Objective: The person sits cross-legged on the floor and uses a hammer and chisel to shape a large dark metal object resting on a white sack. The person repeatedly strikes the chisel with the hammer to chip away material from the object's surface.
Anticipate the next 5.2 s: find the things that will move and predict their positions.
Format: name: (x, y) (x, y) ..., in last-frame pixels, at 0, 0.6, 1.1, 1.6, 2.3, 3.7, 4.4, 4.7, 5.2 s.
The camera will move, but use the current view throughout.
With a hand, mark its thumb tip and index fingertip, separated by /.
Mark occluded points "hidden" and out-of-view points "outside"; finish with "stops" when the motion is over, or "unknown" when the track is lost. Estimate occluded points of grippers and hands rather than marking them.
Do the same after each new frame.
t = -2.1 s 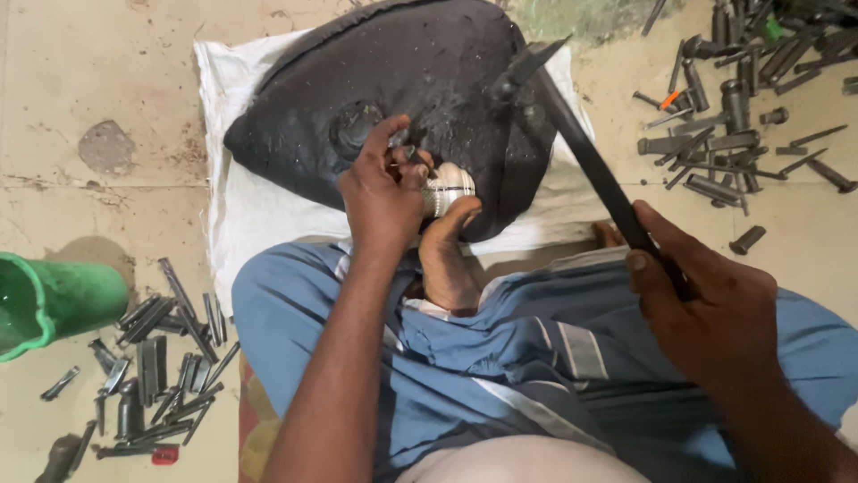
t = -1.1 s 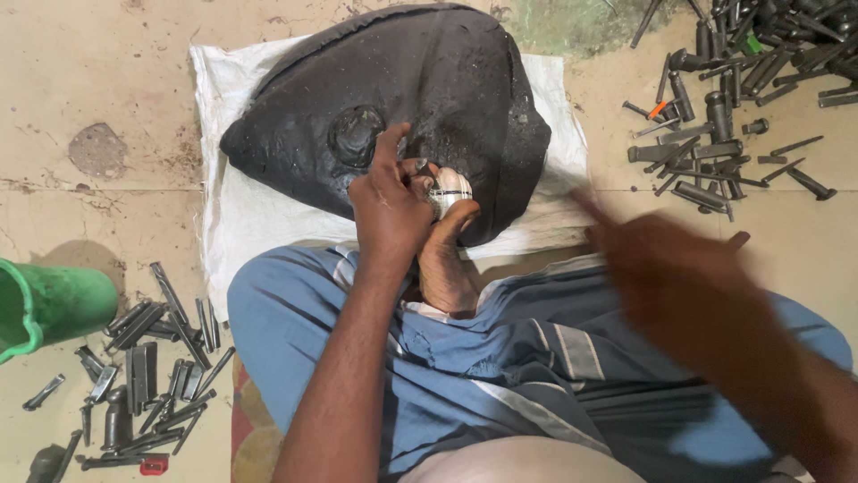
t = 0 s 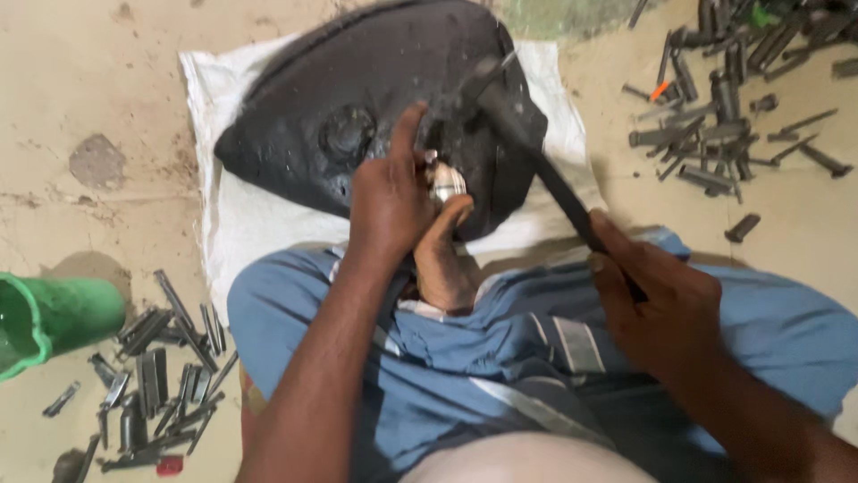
black-handled hammer: (550, 177) (563, 186) (551, 205) (561, 206) (576, 183) (615, 136) (521, 198) (630, 138) (596, 153)
small steel chisel: (429, 160) (345, 141) (350, 127) (345, 117) (426, 180) (434, 164) (436, 166) (436, 155) (430, 160)
embossed silver ornament: (444, 184) (444, 184) (434, 179) (431, 197) stops
left hand: (456, 191)/(414, 106) (359, 140)/(329, 92) (361, 131)/(329, 90) (336, 115)/(337, 91) (419, 168)/(426, 135) (427, 166)/(420, 123) (427, 168)/(420, 122) (431, 162)/(423, 114) (418, 165)/(408, 113)
right hand: (602, 258)/(602, 215) (594, 267)/(600, 218) (584, 275)/(586, 237) (588, 278)/(594, 241) (624, 282)/(631, 237) (666, 251)/(678, 195) (613, 258)/(611, 212) (671, 250)/(685, 196) (652, 249)/(664, 196)

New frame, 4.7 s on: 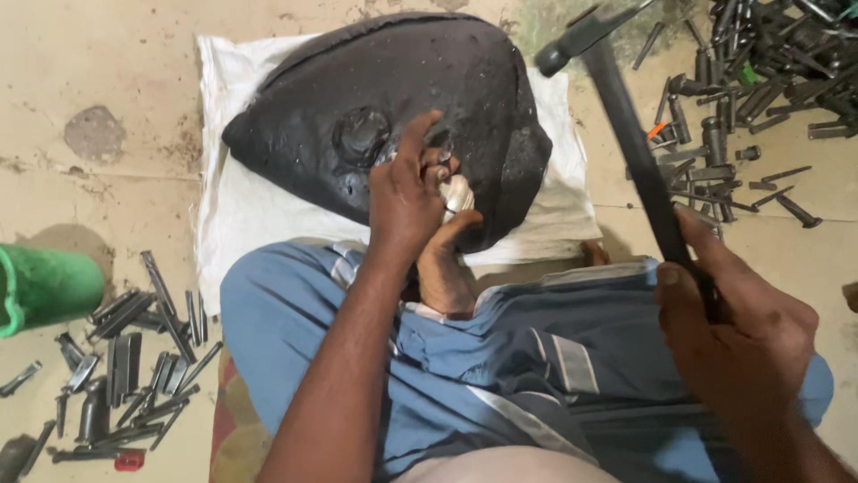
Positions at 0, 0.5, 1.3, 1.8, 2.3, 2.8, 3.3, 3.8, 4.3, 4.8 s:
black-handled hammer: (639, 158) (605, 170) (598, 175) (605, 242) (597, 226) (608, 213) (607, 195) (668, 144) (547, 224) (592, 208)
small steel chisel: (444, 158) (436, 163) (419, 155) (385, 117) (381, 113) (438, 163) (442, 159) (442, 163) (451, 178) (432, 146)
embossed silver ornament: (454, 195) (454, 195) (454, 195) (438, 192) (431, 179) (449, 191) stops
left hand: (437, 166)/(435, 115) (423, 167)/(420, 113) (413, 157)/(400, 99) (384, 127)/(366, 70) (391, 117)/(386, 78) (432, 164)/(444, 134) (433, 164)/(448, 128) (434, 164)/(442, 121) (444, 186)/(449, 133) (427, 153)/(418, 98)
right hand: (671, 271)/(689, 219) (654, 269)/(668, 218) (641, 271)/(649, 222) (633, 334)/(645, 293) (626, 322)/(638, 278) (639, 325)/(653, 278) (646, 317)/(662, 265) (627, 274)/(636, 217) (580, 306)/(583, 263) (593, 307)/(618, 257)

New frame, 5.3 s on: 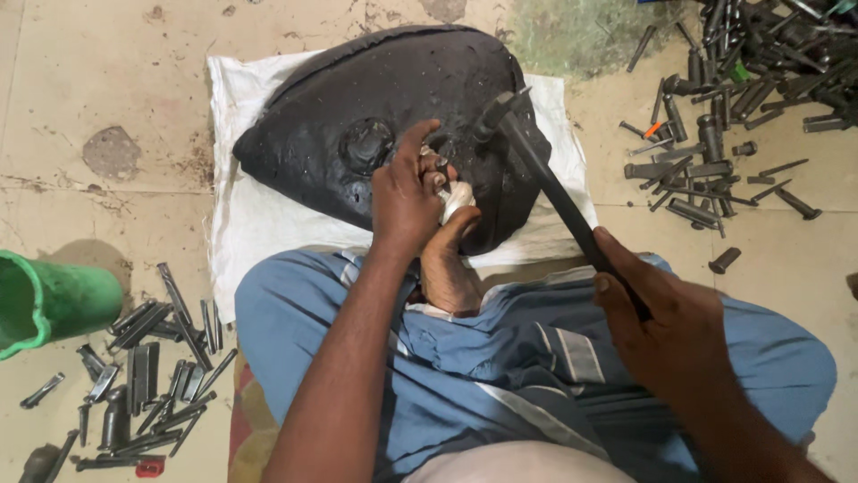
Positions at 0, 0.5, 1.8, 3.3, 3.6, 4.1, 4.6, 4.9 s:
black-handled hammer: (558, 196) (700, 120) (570, 190) (603, 141) (585, 154) (548, 234) (558, 214) (559, 225)
small steel chisel: (441, 166) (441, 172) (439, 166) (440, 166) (447, 168) (462, 177) (439, 146) (421, 168)
left hand: (428, 173)/(433, 123) (433, 173)/(431, 120) (425, 165)/(426, 110) (427, 166)/(431, 112) (441, 169)/(442, 110) (456, 197)/(464, 121) (428, 151)/(426, 80) (420, 169)/(408, 120)
right hand: (603, 284)/(605, 235) (682, 245)/(700, 188) (602, 274)/(611, 228) (606, 245)/(604, 215) (605, 268)/(612, 222) (568, 303)/(578, 268) (574, 295)/(584, 256) (576, 299)/(584, 265)

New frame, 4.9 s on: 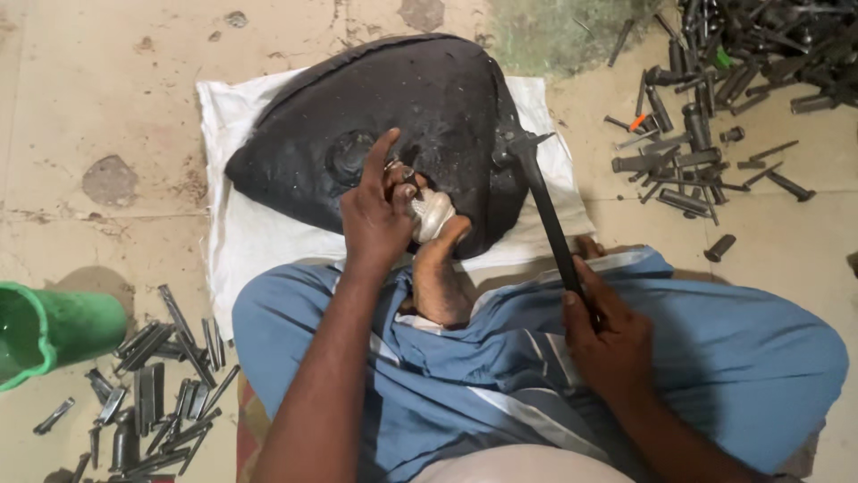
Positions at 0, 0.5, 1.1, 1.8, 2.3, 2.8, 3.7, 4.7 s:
black-handled hammer: (550, 225) (560, 223) (552, 171) (556, 182) (537, 218) (546, 193) (608, 99) (535, 237)
small steel chisel: (409, 178) (421, 182) (424, 177) (425, 176) (435, 185) (425, 170) (423, 175) hidden
left hand: (408, 179)/(392, 132) (411, 185)/(405, 138) (413, 184)/(403, 129) (417, 184)/(403, 129) (463, 209)/(424, 131) (416, 172)/(397, 113) (412, 182)/(398, 122) (462, 220)/(440, 128)
right hand: (571, 298)/(577, 263) (585, 300)/(592, 257) (619, 266)/(620, 213) (588, 252)/(576, 232) (570, 291)/(571, 253) (582, 268)/(587, 223) (597, 211)/(598, 145) (555, 302)/(558, 263)

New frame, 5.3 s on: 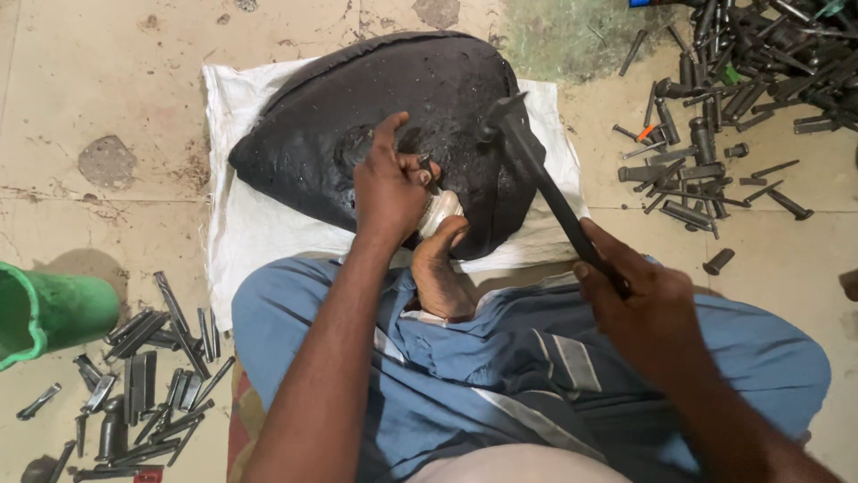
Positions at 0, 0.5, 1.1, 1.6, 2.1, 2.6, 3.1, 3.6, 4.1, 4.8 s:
black-handled hammer: (555, 199) (494, 182) (507, 187) (553, 196) (511, 233) (518, 245) (515, 256) (519, 257) (558, 230) (553, 213)
small steel chisel: (428, 170) (425, 177) (424, 177) (427, 176) (408, 161) (391, 146) (375, 132) (388, 145) (442, 178) (439, 181)
embossed silver ornament: (438, 211) (438, 211) (438, 211) (438, 211) (438, 211) (438, 211) (421, 199) (429, 197) (450, 203) (450, 203)
left hand: (418, 170)/(402, 116) (412, 180)/(405, 123) (415, 177)/(402, 120) (415, 178)/(407, 120) (452, 217)/(437, 128) (452, 222)/(456, 133) (377, 139)/(358, 81) (391, 144)/(385, 104) (434, 188)/(439, 143) (431, 188)/(429, 141)
right hand: (581, 274)/(588, 228) (566, 261)/(544, 206) (568, 253)/(546, 204) (585, 254)/(583, 205) (558, 306)/(561, 268) (549, 315)/(559, 278) (540, 314)/(543, 279) (542, 314)/(541, 280) (575, 301)/(581, 262) (598, 299)/(602, 250)

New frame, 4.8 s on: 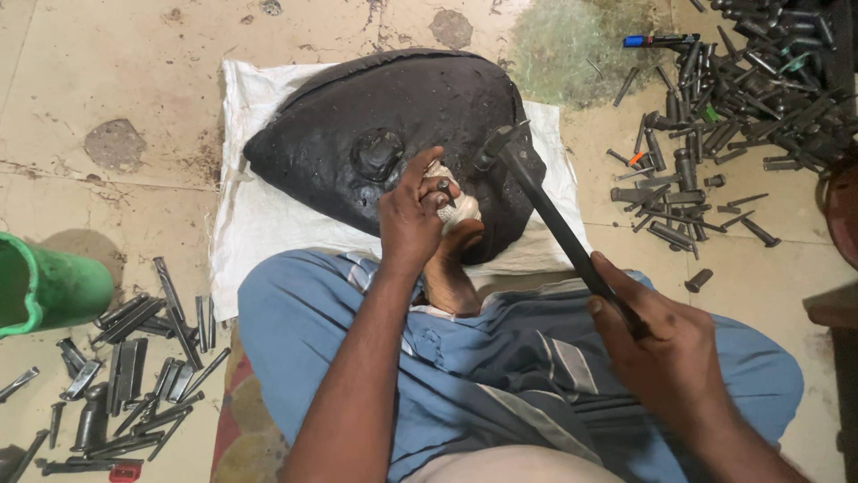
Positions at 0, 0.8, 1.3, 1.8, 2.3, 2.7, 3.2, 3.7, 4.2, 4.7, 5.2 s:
black-handled hammer: (555, 223) (553, 205) (566, 208) (635, 139) (599, 166) (577, 205) (547, 250) (542, 213) (538, 194) (534, 217) (585, 206)
small steel chisel: (445, 188) (451, 190) (451, 182) (450, 183) (449, 186) (458, 190) (465, 192) (447, 180) (449, 181) (449, 185) (456, 189)
left hand: (437, 195)/(438, 149) (436, 192)/(444, 144) (442, 187)/(440, 134) (441, 189)/(442, 135) (437, 192)/(439, 138) (472, 217)/(455, 142) (470, 212)/(456, 136) (432, 187)/(431, 129) (436, 185)/(438, 130) (437, 190)/(437, 133) (443, 195)/(451, 137)
right hand: (595, 307)/(600, 259) (587, 303)/(586, 263) (611, 293)/(619, 253) (677, 279)/(694, 225) (625, 276)/(636, 238) (593, 308)/(604, 273) (562, 322)/(574, 287) (584, 295)/(586, 250) (587, 273)/(584, 230) (580, 289)/(575, 248) (597, 302)/(621, 268)

